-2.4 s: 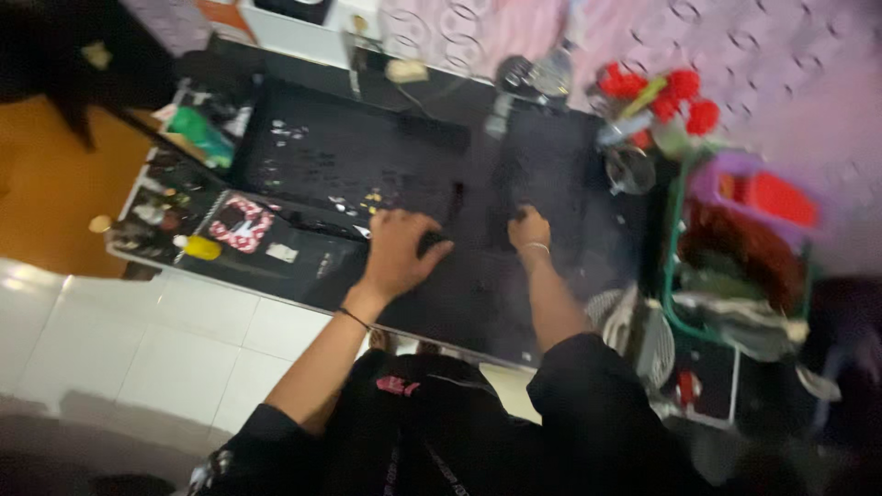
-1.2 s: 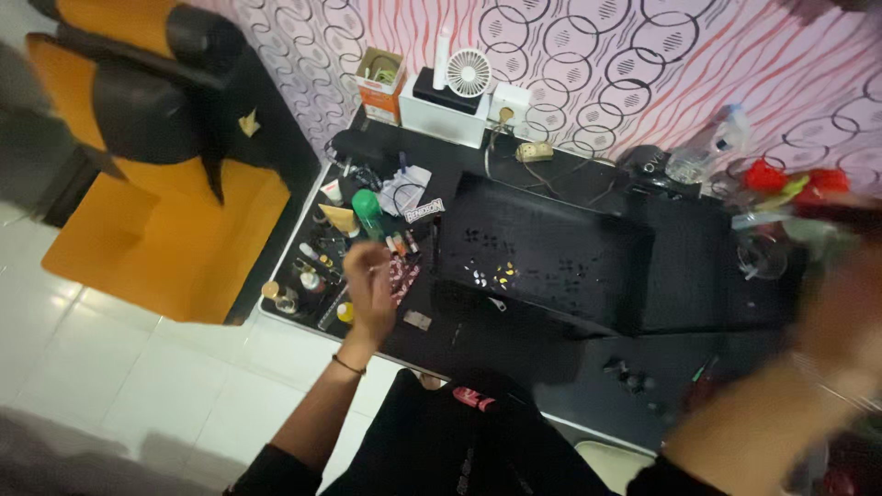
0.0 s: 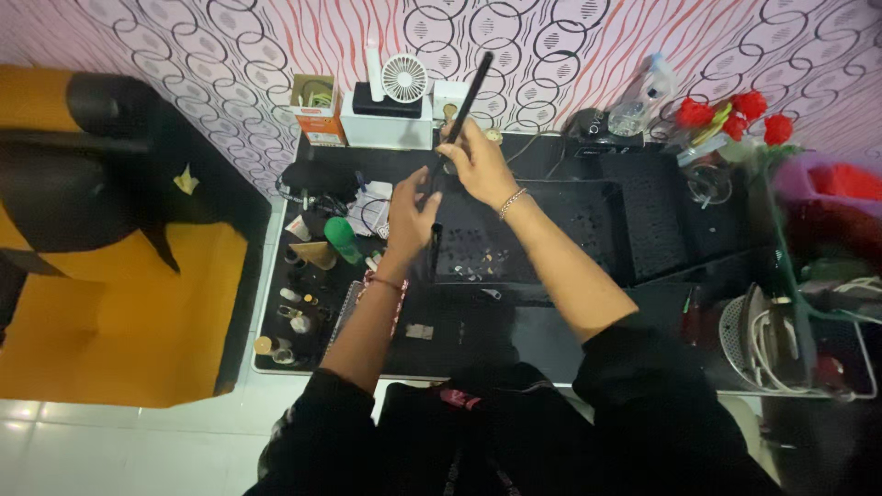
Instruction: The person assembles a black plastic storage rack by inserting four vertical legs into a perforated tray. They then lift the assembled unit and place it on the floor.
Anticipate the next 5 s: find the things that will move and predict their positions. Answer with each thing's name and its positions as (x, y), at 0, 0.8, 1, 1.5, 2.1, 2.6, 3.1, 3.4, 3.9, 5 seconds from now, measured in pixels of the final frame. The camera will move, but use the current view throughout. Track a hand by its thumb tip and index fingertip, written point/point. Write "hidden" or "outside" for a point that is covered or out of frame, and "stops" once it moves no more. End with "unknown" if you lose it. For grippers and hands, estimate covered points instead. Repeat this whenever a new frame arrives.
black rack leg rod: (459, 117) (432, 122) (435, 124) (430, 126) stops
black rack leg rod: hidden hidden hidden hidden hidden hidden (628, 220) (709, 136) (695, 117) (653, 115)
left hand: (436, 194)/(422, 170) (435, 186)/(428, 172) (437, 188)/(429, 172) (434, 185)/(424, 168) (519, 278)/(521, 274) (622, 249)/(620, 230) (617, 240)/(612, 225) (632, 205)/(621, 177) (633, 199)/(610, 171) (572, 246)/(566, 245)
right hand: (443, 148)/(445, 134) (432, 155)/(433, 141) (434, 157)/(433, 143) (427, 162)/(437, 146) outside/(849, 231) (624, 238)/(624, 226) (620, 237)/(631, 225) (676, 157)/(683, 150) (672, 138)/(681, 116) (707, 249)/(701, 241)

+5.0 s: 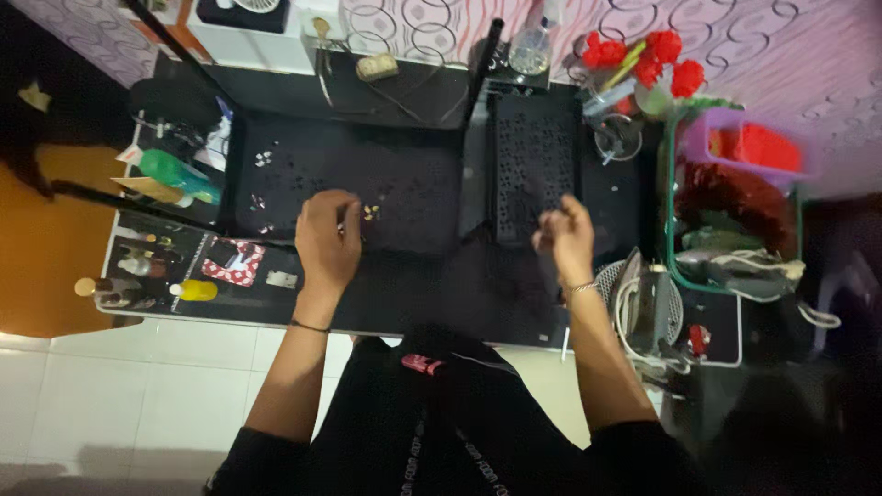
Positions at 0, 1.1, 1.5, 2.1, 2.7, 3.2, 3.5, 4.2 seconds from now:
black tray with pinwheel perforations: hidden hidden hidden hidden (258, 67) (255, 67) (280, 69) (280, 74)
left hand: (361, 202)/(356, 201) (243, 329)/(220, 322) (157, 380)/(136, 373) outside outside/(21, 41) (17, 73)/(43, 38) (50, 67)/(67, 27) (46, 19)/outside
right hand: (554, 215)/(555, 205) (465, 141)/(477, 132) unknown

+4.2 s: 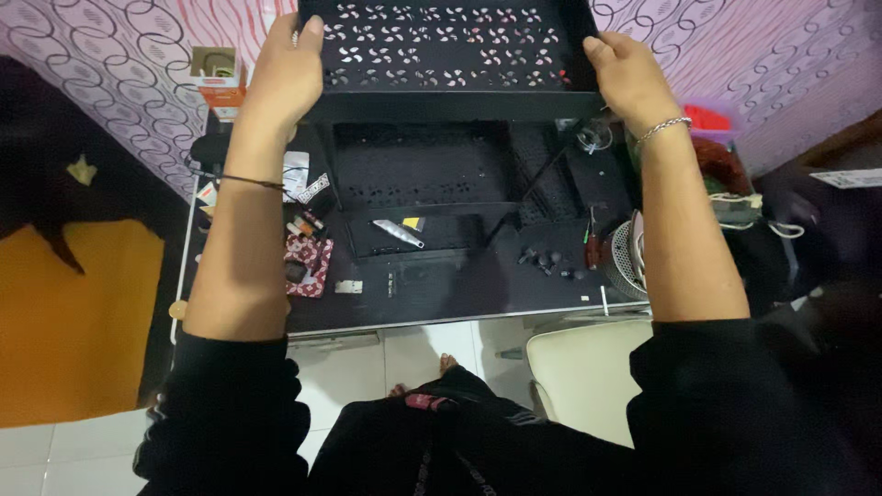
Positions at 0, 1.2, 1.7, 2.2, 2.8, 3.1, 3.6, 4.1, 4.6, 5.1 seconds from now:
black tray with pinwheel perforations: (452, 48) (450, 48) (448, 48) (440, 48) (434, 43) (438, 52) (442, 47) (445, 46) (451, 35) (444, 38)
left hand: (314, 21)/(305, 14) (309, 25)/(303, 14) (311, 30)/(299, 15) (304, 5)/(311, 46) (317, 24)/(288, 24) (316, 27)/(296, 15) (308, 29)/(283, 2) (304, 14)/(301, 10) (317, 124)/(306, 102) (319, 126)/(312, 113)
right hand: (591, 41)/(591, 48) (592, 42)/(600, 66) (582, 52)/(586, 68) (574, 56)/(588, 47) (568, 42)/(581, 45) (567, 47)/(573, 51) (573, 42)/(582, 46) (557, 35)/(585, 8) (325, 113)/(287, 63) (327, 110)/(280, 76)

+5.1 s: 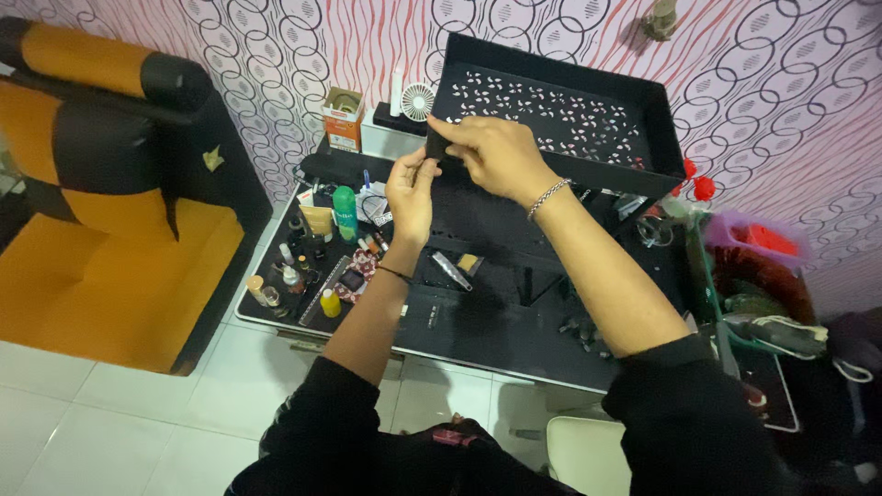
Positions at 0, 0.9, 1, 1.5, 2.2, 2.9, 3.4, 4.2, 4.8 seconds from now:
black tray with pinwheel perforations: (554, 114) (568, 127) (568, 127) (566, 130) (570, 125) (571, 129) (565, 127) (571, 125) (572, 130)
left hand: (431, 163)/(428, 152) (600, 177)/(621, 154) (653, 200)/(691, 160) (670, 217)/(706, 176) (681, 215)/(708, 178) (716, 181)/(703, 151) (687, 182)/(696, 136) (681, 167)/(681, 132) (684, 160)/(684, 126)
right hand: (452, 150)/(428, 119) (665, 217)/(688, 201) (636, 225)/(659, 212) (627, 221)/(640, 212) (629, 220)/(627, 205) (619, 221)/(623, 206) (621, 221)/(618, 207) (677, 196)/(643, 183) (681, 180)/(652, 178)

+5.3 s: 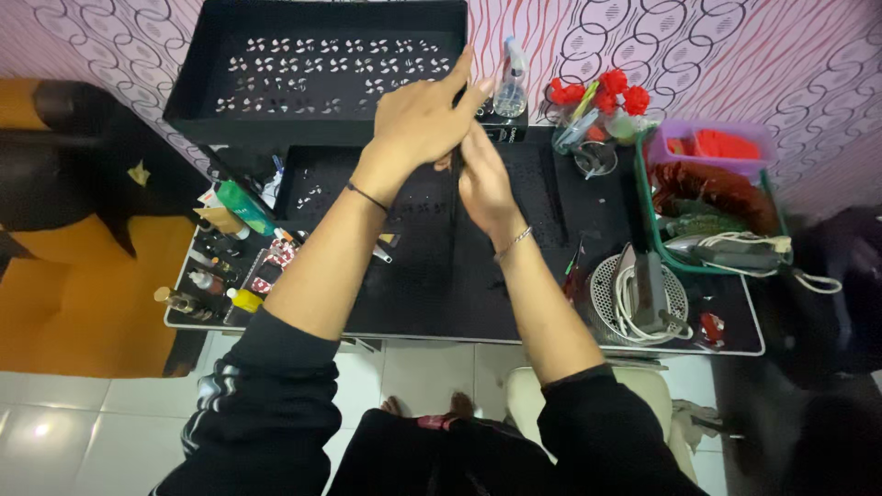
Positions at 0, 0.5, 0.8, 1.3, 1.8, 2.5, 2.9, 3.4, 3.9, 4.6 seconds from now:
black perforated rack tray with legs: (365, 186) (365, 186) (365, 186) (365, 186) (394, 185) (388, 183) (389, 186) (394, 183) (395, 209) (399, 213)
black tray with pinwheel perforations: (320, 72) (318, 69) (322, 70) (322, 75) (358, 62) (357, 64) (357, 71) (356, 69) (341, 73) (351, 78)
black rack leg rod: hidden hidden hidden hidden (487, 115) (489, 111) (487, 118) (485, 123) (458, 180) (461, 185)
left hand: (481, 83)/(467, 49) (466, 101)/(464, 42) (463, 106)/(467, 44) (461, 121)/(465, 53) (465, 133)/(442, 117) (456, 120)/(434, 133) (451, 128)/(429, 140) (443, 145)/(420, 146) (425, 151)/(432, 72) (444, 141)/(475, 88)
right hand: (468, 135)/(448, 121) (450, 155)/(447, 142) (454, 152)/(446, 150) (454, 157)/(443, 162) (432, 179)/(429, 160) (431, 173)/(424, 164) (433, 175)/(428, 177) (503, 121)/(500, 107) (456, 139)/(456, 119) (461, 144)/(461, 136)

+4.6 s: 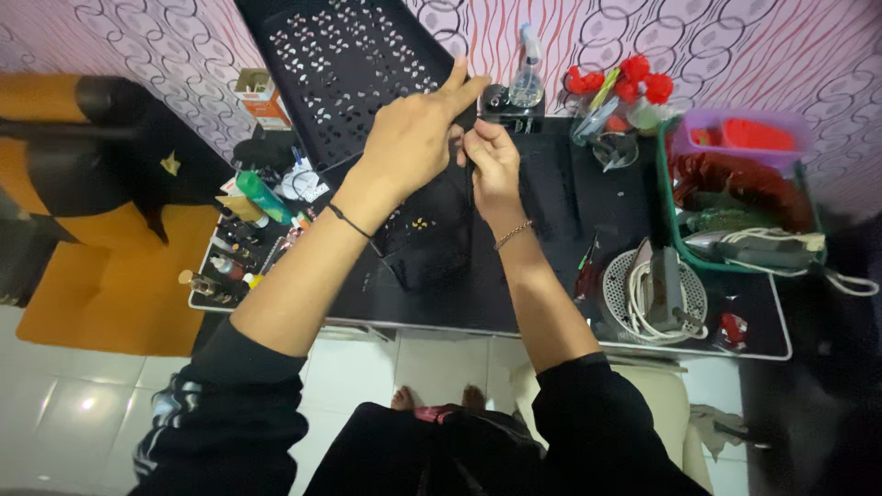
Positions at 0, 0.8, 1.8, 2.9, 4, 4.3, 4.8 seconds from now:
black perforated rack tray with legs: (411, 207) (409, 206) (411, 179) (415, 175) (398, 173) (405, 185) (420, 198)
black tray with pinwheel perforations: (358, 72) (353, 76) (350, 68) (368, 62) (358, 60) (361, 69) (404, 61)
left hand: (451, 135)/(482, 80) (457, 144)/(482, 85) (373, 158)/(360, 117) (482, 134)/(510, 72) (383, 124)/(323, 97) (386, 114)/(308, 90) (416, 101)/(400, 40)
right hand: (472, 137)/(471, 129) (480, 133)/(476, 115) (490, 161)/(491, 148) (502, 145)/(508, 127) (493, 123)/(486, 90) (441, 189)/(445, 152) (493, 150)/(496, 132)

